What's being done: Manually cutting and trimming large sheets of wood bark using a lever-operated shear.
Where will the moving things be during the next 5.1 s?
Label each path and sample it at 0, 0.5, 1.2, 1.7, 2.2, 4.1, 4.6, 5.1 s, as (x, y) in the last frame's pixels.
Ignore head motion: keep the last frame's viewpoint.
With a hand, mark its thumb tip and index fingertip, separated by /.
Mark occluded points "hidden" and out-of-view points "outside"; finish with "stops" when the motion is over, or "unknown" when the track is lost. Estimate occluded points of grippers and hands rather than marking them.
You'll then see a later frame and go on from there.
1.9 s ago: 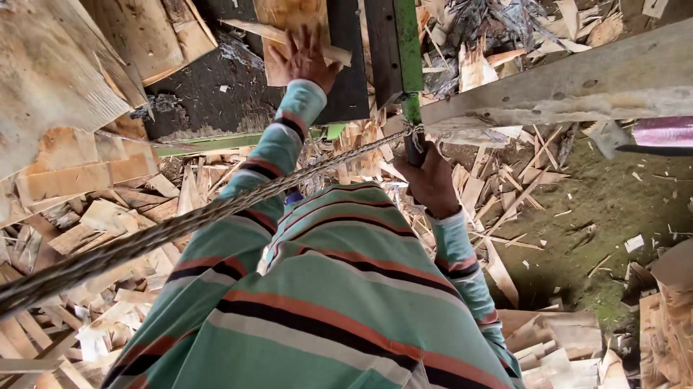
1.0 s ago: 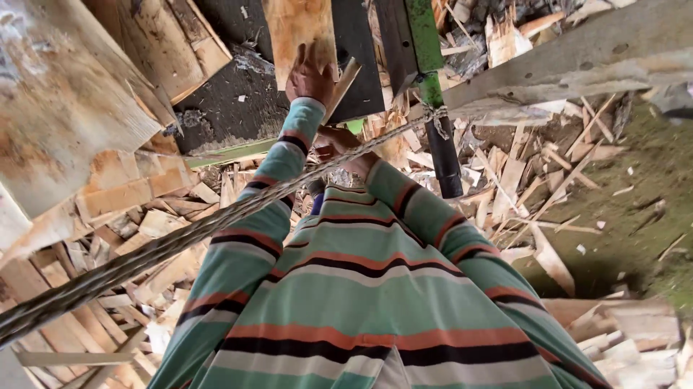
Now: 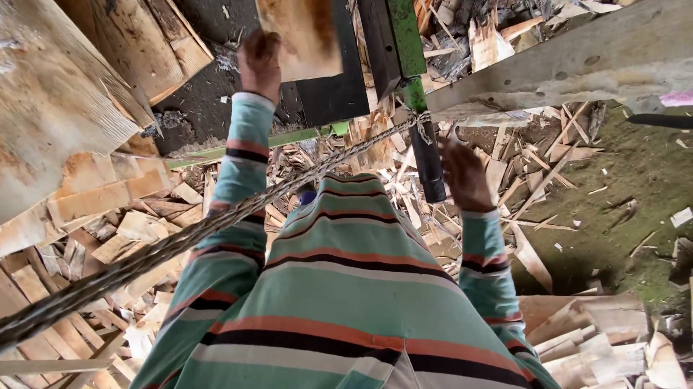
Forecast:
green shear lever with blade and black handle: (403, 65) (390, 57) (388, 60) (390, 48) (406, 51) (414, 28) (378, 62) (361, 67)
small orange-brown veneer piece: (302, 35) (328, 37) (333, 37) (316, 34) (296, 73) hidden (294, 56) (253, 114)
left hand: (269, 35)/(277, 41) (317, 42)/(296, 35) (319, 39)/(304, 38) (302, 44)/(292, 29) (285, 108)/(283, 95) unknown
right hand: (442, 154)/(433, 141) (390, 130)/(404, 111) (392, 139)/(402, 121) (392, 133)/(408, 127) (432, 106)/(419, 119) (443, 125)/(448, 102) (394, 156)/(406, 152) (382, 150)/(388, 144)

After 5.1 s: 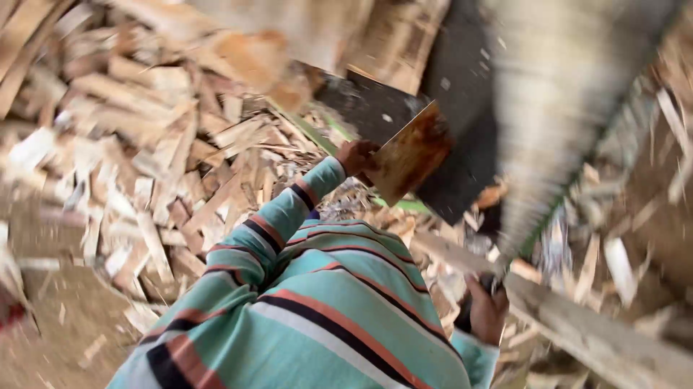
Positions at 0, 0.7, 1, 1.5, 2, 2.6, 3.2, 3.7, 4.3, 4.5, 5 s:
green shear lever with blade and black handle: (531, 232) (581, 154) (574, 168) (571, 168) (570, 189) (574, 67) stops
long pale notched veneer sheet: (298, 27) (298, 27) (298, 27) (298, 27) (330, 11) outside outside (352, 5) (433, 76) (424, 94) (418, 91)
left hand: (373, 161)/(380, 146) (315, 71)/(311, 67) (318, 60)/(318, 62) (318, 39)/(321, 46) (356, 37)/(361, 43) (327, 50)/(333, 55) outside outside outside outside (316, 155)/(321, 151)
right hand: (469, 278)/(476, 279) (465, 285)/(474, 285) (466, 286)/(476, 285) (467, 287)/(479, 297) (466, 289)/(480, 306) (355, 178)/(377, 166) (350, 41)/(345, 46) (344, 36)/(342, 38) (437, 177)/(432, 192) (413, 209)/(411, 207) (394, 210)/(395, 205)

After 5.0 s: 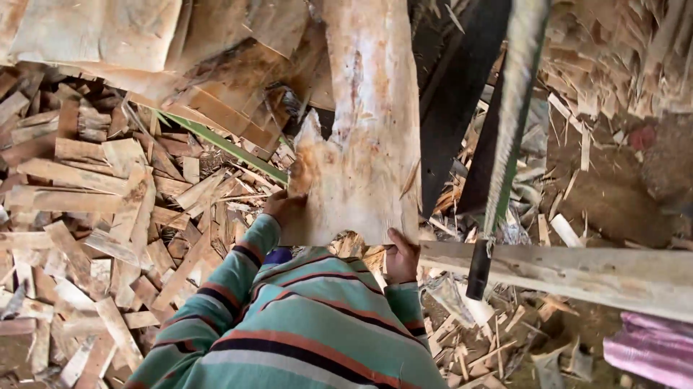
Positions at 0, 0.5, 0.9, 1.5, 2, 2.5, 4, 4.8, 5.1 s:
green shear lever with blade and black handle: (493, 146) (493, 146) (493, 146) (493, 146) (493, 146) (533, 190) (581, 198) (559, 184) (584, 181)
long pale notched veneer sheet: (368, 124) (401, 149) (432, 165) (439, 157) (436, 156) (433, 171) (487, 161) (466, 146) (473, 149)
left hand: (303, 201)/(307, 195) (319, 199)/(316, 196) (334, 205)/(339, 195) (340, 208)/(345, 193) (336, 207)/(343, 190) (335, 224)/(337, 201) (419, 174)/(424, 158) (420, 148)/(426, 131) (425, 149)/(428, 135)
right hand: (395, 230)/(393, 225) (417, 254)/(416, 243) (408, 274)/(416, 266) (422, 255)/(424, 250) (414, 274)/(416, 267) (532, 286)/(504, 266) (537, 283)/(542, 279) (502, 267)/(511, 268) (513, 269)/(520, 268)

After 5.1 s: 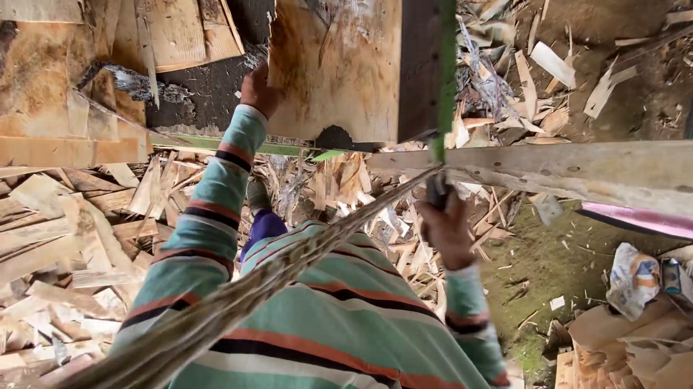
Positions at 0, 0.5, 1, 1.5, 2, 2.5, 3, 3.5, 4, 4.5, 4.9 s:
green shear lever with blade and black handle: (429, 86) (409, 101) (423, 111) (423, 111) (423, 111) (423, 111) (424, 117) (427, 123) (414, 126) (411, 119) (413, 117)
long pale notched veneer sheet: (338, 65) (325, 69) (307, 86) (327, 81) (315, 81) (304, 105) (310, 112) (304, 127) (307, 145) (313, 129) (315, 119)
left hand: (286, 91)/(282, 71) (275, 105)/(273, 86) (243, 169)/(240, 148) (287, 163)/(294, 147) (281, 148)/(309, 143) (266, 162)/(279, 142) (287, 210)/(290, 190) (283, 216)/(287, 201) (286, 234)/(283, 220) (294, 199)/(291, 183) (293, 201)/(293, 182)
right hand: (411, 205)/(423, 197) (395, 208)/(405, 198) (348, 199)/(347, 194) (353, 165)/(370, 138) (281, 209)/(288, 178) (367, 217)/(375, 204) (413, 225)/(418, 218) (426, 236)/(432, 232) (418, 238)/(422, 234) (416, 232)/(423, 227) (415, 236)/(422, 234)

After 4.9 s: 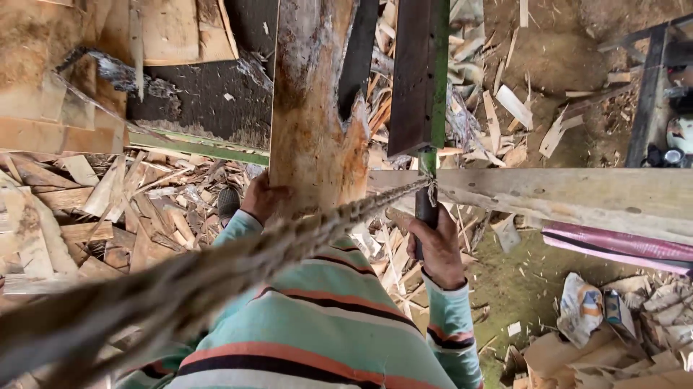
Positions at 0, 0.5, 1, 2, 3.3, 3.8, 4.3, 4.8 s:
green shear lever with blade and black handle: (420, 97) (421, 93) (400, 96) (423, 87) (417, 94) (406, 101) (411, 83) (413, 80)
long pale notched veneer sheet: (314, 108) (320, 99) (321, 99) (326, 61) (333, 63) (315, 49) (295, 48) (229, 30)
left hand: (287, 188)/(287, 169) (282, 169)/(284, 150) (286, 175)/(288, 162) (295, 109)/(297, 96) (304, 85)/(302, 69) (286, 73)/(285, 61) (261, 126)/(260, 107) (168, 77)/(199, 77)
right hand: (412, 218)/(418, 217) (398, 212)/(405, 205) (379, 216)/(385, 210) (403, 210)/(410, 197) (396, 210)/(407, 206) (385, 207)/(398, 203) (389, 201)/(405, 200) (390, 207)/(404, 206)

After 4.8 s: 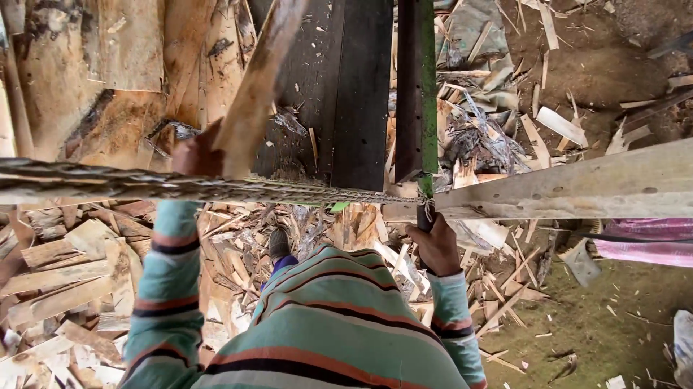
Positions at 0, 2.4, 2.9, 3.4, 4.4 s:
green shear lever with blade and black handle: (417, 108) (427, 144) (415, 149) (444, 151) (422, 140)
long pale notched veneer sheet: (260, 86) hidden (243, 98) (233, 98) (213, 89)
right hand: (409, 227)/(424, 227) (423, 228)/(428, 224) (406, 226)/(417, 221) (439, 229)/(457, 232) (415, 221)/(431, 212)

